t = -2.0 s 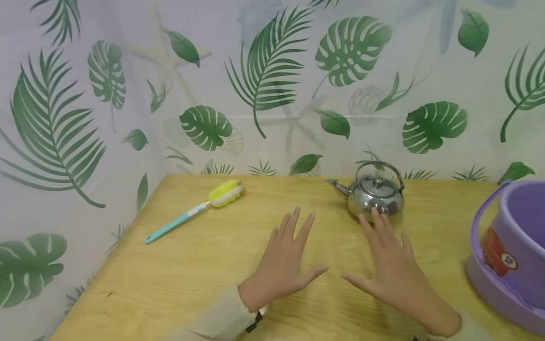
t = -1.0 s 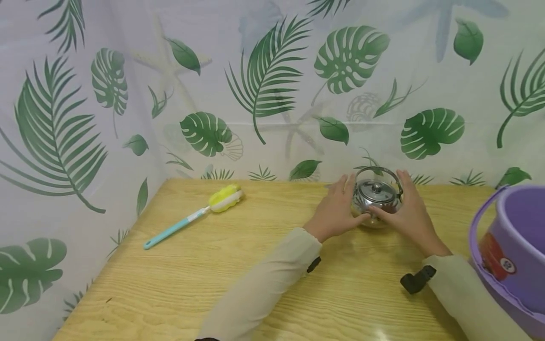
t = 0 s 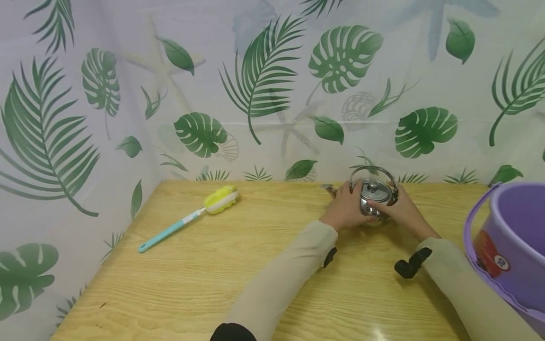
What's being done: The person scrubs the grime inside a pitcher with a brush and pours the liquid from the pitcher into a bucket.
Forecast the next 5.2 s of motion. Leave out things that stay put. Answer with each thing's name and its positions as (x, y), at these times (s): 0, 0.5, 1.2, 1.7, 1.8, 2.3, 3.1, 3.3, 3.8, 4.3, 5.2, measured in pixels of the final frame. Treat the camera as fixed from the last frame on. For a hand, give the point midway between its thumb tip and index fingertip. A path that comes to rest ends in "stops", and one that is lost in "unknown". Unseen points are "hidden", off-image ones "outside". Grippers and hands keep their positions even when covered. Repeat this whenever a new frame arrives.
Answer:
stainless steel teapot: (372, 203) (370, 202) (369, 213) (370, 220) (370, 221) (370, 221) (370, 226) stops
round steel teapot lid: (374, 191) (372, 192) (370, 202) (372, 210) (372, 212) (371, 211) (372, 210) stops
left hand: (370, 195) (369, 196) (366, 208) (368, 216) (368, 217) (369, 216) (365, 206) (369, 201) stops
right hand: (379, 189) (376, 190) (374, 200) (376, 208) (376, 209) (377, 209) (390, 198) (390, 197) (392, 204) stops

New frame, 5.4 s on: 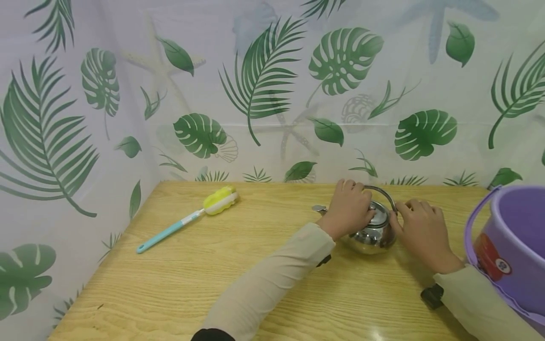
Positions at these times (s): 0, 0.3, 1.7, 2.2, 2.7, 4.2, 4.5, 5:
round steel teapot lid: (375, 213) (376, 211) (351, 198) (326, 192) (292, 187) (261, 206) (260, 209) (259, 211)
left hand: (371, 202) (371, 199) (347, 190) (325, 185) (294, 182) (268, 200) (267, 202) (266, 205)

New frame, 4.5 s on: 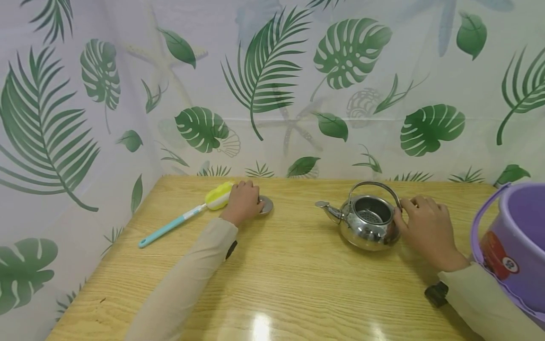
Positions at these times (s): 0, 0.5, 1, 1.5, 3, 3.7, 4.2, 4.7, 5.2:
left hand: (270, 198) (268, 200) (268, 201) (268, 203) (272, 196) (300, 186) (332, 191) (366, 209) (380, 218)

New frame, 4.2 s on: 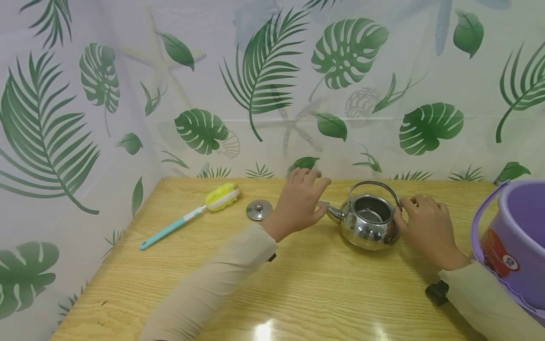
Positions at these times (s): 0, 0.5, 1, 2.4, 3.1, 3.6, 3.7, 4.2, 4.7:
left hand: (332, 191) (366, 208) (380, 217) (385, 226) (383, 228) (382, 224) (382, 222) stops

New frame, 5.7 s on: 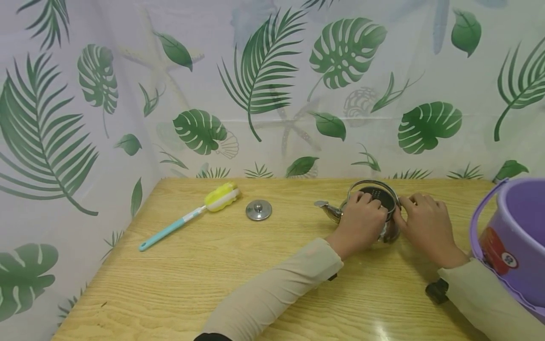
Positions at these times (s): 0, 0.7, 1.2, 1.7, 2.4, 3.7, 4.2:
metal tea strainer cup: (376, 201) (378, 196) (366, 186) (341, 174) (299, 170) (295, 192) (295, 195)
left hand: (383, 211) (384, 205) (371, 195) (348, 184) (312, 178) (307, 199) (306, 202)

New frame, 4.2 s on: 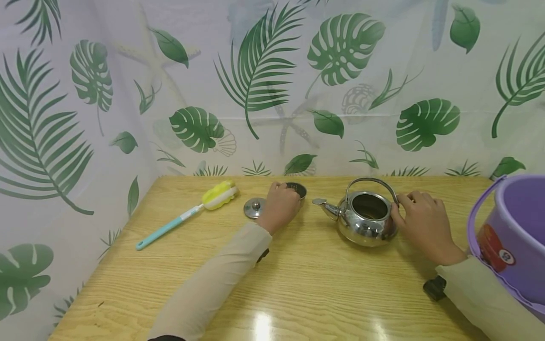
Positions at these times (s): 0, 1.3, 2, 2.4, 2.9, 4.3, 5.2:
left hand: (304, 200) (304, 202) (302, 203) (303, 205) (304, 207) (306, 198) (270, 203)

